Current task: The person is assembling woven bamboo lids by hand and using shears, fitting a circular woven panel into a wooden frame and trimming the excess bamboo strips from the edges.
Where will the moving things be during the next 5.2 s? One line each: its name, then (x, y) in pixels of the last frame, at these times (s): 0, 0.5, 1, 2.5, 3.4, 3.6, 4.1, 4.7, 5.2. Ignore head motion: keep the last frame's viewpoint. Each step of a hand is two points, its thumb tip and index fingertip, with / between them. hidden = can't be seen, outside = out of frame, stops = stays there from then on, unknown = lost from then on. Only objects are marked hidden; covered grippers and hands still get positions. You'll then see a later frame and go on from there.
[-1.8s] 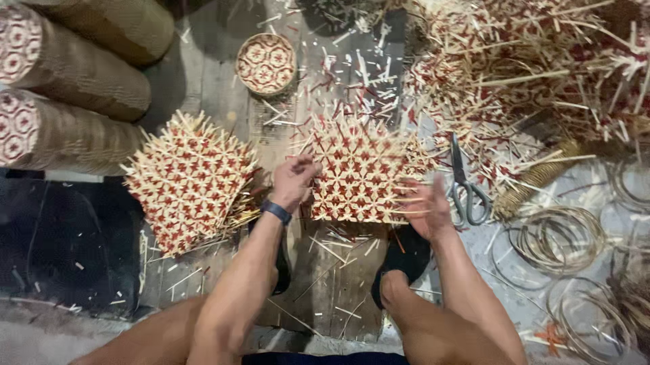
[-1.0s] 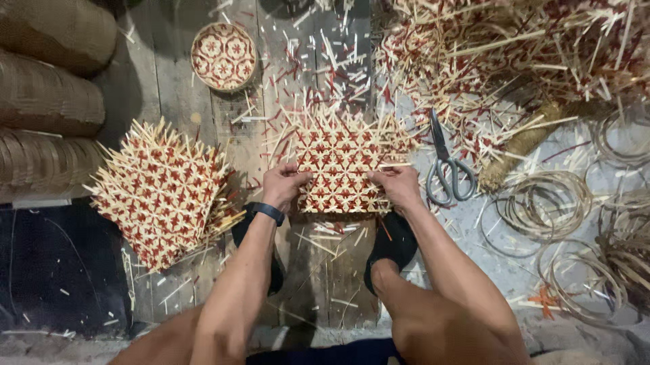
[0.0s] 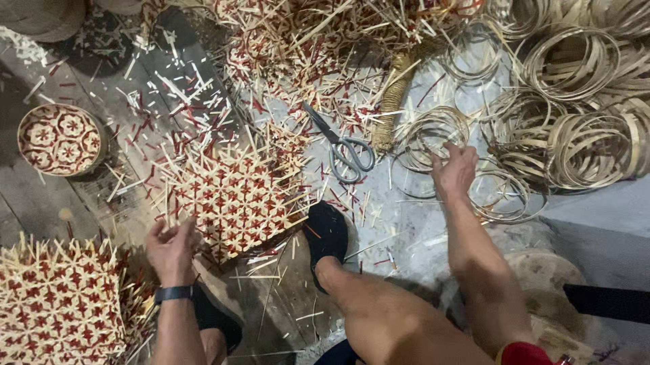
red and cream woven bamboo panel: (236, 199) (236, 199) (236, 199) (236, 199) (236, 199) (236, 199) (236, 199) (236, 199) (223, 202)
thin bamboo hoop: (439, 142) (340, 244) (267, 329) (246, 256) (237, 209) (238, 207) (240, 206) (239, 208) (233, 204)
left hand: (190, 222)/(164, 221) (252, 175)/(283, 193) (159, 252)/(207, 298) (197, 221)/(203, 232) (204, 215)/(197, 209) (204, 216)/(197, 211) (213, 216)/(206, 214) (200, 208)/(199, 212) (198, 190)/(193, 183)
right hand: (434, 159)/(446, 148) (315, 212)/(305, 204) (215, 313)/(194, 306) (257, 203)/(272, 223) (258, 190)/(262, 182) (261, 190)/(264, 181) (259, 188)/(263, 182) (260, 191)/(264, 185) (246, 206)/(254, 215)

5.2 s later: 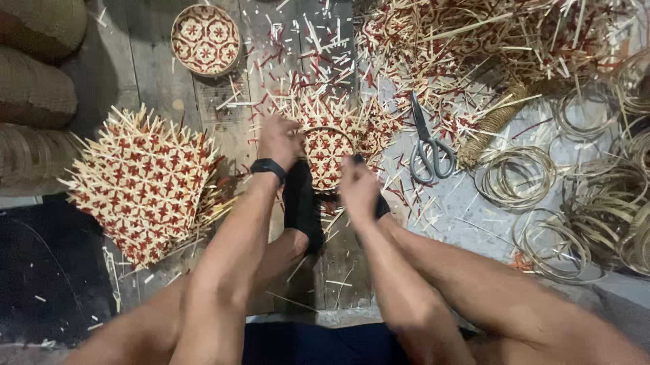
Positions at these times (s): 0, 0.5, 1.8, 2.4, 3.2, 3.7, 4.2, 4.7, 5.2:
red and cream woven bamboo panel: (327, 152) (333, 150) (346, 173) (345, 145) (344, 155) (340, 161) (337, 157) (338, 159) (341, 161)
grey-handled shears: (426, 142) (426, 142) (428, 153) (416, 171) (385, 158) (380, 155) (384, 155) (386, 160) (396, 158)
round wooden mold disc: hidden hidden (349, 170) (349, 146) (347, 157) (344, 162) stops
left hand: (302, 135)/(299, 128) (325, 118)/(320, 122) (322, 190)/(323, 181) (352, 170)/(346, 142) (362, 173)/(348, 142) (353, 183)/(350, 151) (352, 174)/(340, 146) (351, 180)/(346, 153) (359, 178)/(349, 152)
right hand: (340, 164)/(341, 176) (322, 182)/(323, 197) (440, 185)/(453, 172) (422, 190)/(422, 180) (400, 167)/(416, 156) (397, 162)/(410, 152) (396, 161)/(408, 152) (403, 161)/(413, 154) (408, 163)/(418, 152)

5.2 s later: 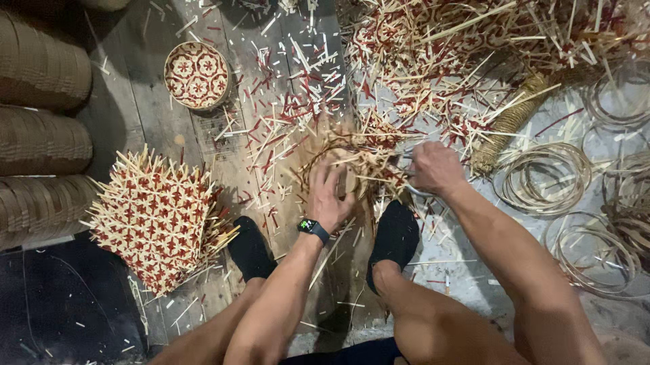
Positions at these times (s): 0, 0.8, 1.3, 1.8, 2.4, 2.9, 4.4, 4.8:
red and cream woven bamboo panel: (337, 174) (338, 176) (343, 176) (342, 179) (344, 182) (352, 192) (344, 182) (339, 185)
grey-handled shears: (400, 164) (390, 166) (397, 160) (416, 163) (432, 157) (454, 137) stops
round wooden mold disc: (338, 176) (340, 177) (344, 176) (343, 179) (345, 182) (352, 194) (344, 182) (346, 186)
ragged woven bamboo offcut: (374, 162) (395, 150) (406, 151) (417, 134) (421, 131) (420, 111) stops
left hand: (356, 191)/(343, 165) (347, 194)/(337, 161) (354, 197)/(346, 164) (346, 203)/(353, 172) (351, 204)/(350, 172) (332, 159)/(331, 172) (336, 204)/(339, 203) (323, 185)/(323, 173)
right hand: (411, 170)/(423, 158) (407, 163)/(411, 160) (425, 166)/(430, 165) (421, 165)/(431, 160) (431, 158)/(448, 153) (372, 175)/(374, 169) (366, 195)/(369, 200) (337, 208)/(364, 169)

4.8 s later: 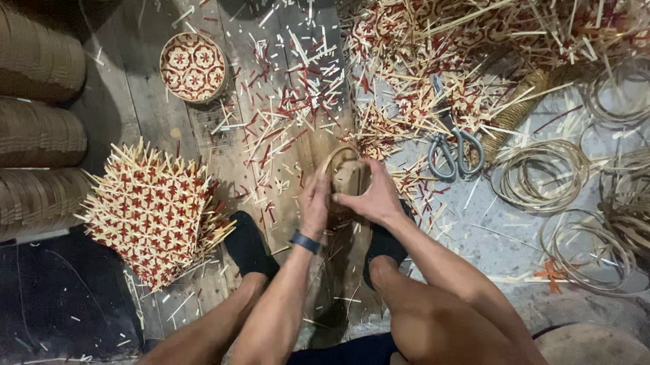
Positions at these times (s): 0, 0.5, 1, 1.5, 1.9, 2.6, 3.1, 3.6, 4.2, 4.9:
red and cream woven bamboo panel: (338, 176) (316, 180) (313, 156) (261, 91) (196, 58) (194, 60) (194, 60) (194, 60) (201, 72) (199, 68)
round wooden mold disc: (345, 177) (381, 175) (384, 188) (388, 188) (388, 189) (369, 182) (328, 183) (322, 187) stops
left hand: (323, 176)/(323, 164) (287, 156)/(291, 169) (330, 187)/(330, 170) (259, 131)/(265, 121) (196, 99)/(206, 90) (297, 143)/(292, 136) (297, 164)/(293, 171) (160, 75)/(159, 72) (176, 83)/(173, 80) (177, 84)/(178, 85)
right hand: (336, 199)/(364, 160) (393, 178)/(390, 168) (394, 194)/(393, 182) (398, 190)/(396, 179) (399, 190)/(396, 181) (389, 181)/(372, 172) (352, 168)/(355, 161) (217, 53)/(229, 50) (220, 58)/(221, 48) (213, 49)/(216, 44)

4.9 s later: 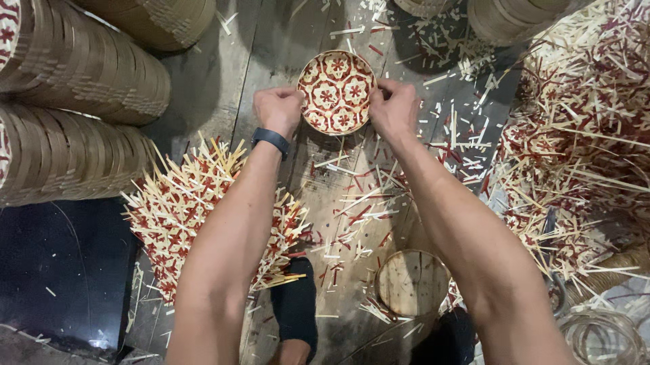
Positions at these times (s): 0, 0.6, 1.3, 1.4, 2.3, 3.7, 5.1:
red and cream woven bamboo panel: (337, 92) (336, 91) (336, 88) (351, 98) stops
red and cream woven bamboo panel: (210, 221) (210, 221) (210, 221) (210, 221) (247, 188) (414, 283) (424, 271)
left hand: (299, 93)/(296, 92) (300, 100)/(295, 98) (297, 93)/(285, 80) (289, 104)/(271, 81) (267, 270)/(292, 244) (363, 282)/(358, 277) (373, 266)/(364, 263)
right hand: (374, 89)/(376, 81) (372, 84)/(372, 76) (377, 82)/(382, 70) (402, 97)/(408, 85) (483, 351)/(474, 345) (474, 292)/(459, 289) (542, 301)/(555, 300)

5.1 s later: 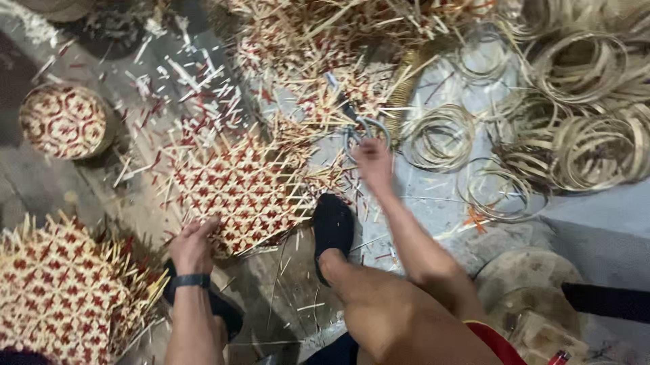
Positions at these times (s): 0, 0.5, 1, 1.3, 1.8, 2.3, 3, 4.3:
thin bamboo hoop: hidden (443, 143) (344, 236) (316, 285) (287, 315) (200, 231) (207, 222) (239, 229)
left hand: (214, 222)/(207, 225) (183, 219)/(149, 221) (328, 197)/(327, 173) (269, 231)/(291, 245) (164, 239)/(200, 286) (105, 229)/(130, 221) (132, 207)/(137, 230) (183, 204)/(182, 198)
right hand: (353, 150)/(361, 142) (436, 172)/(437, 168) (360, 200)/(363, 190) (300, 271)/(284, 258) (214, 295)/(219, 286) (240, 180)/(221, 199) (255, 174)/(238, 210) (258, 186)/(259, 178)

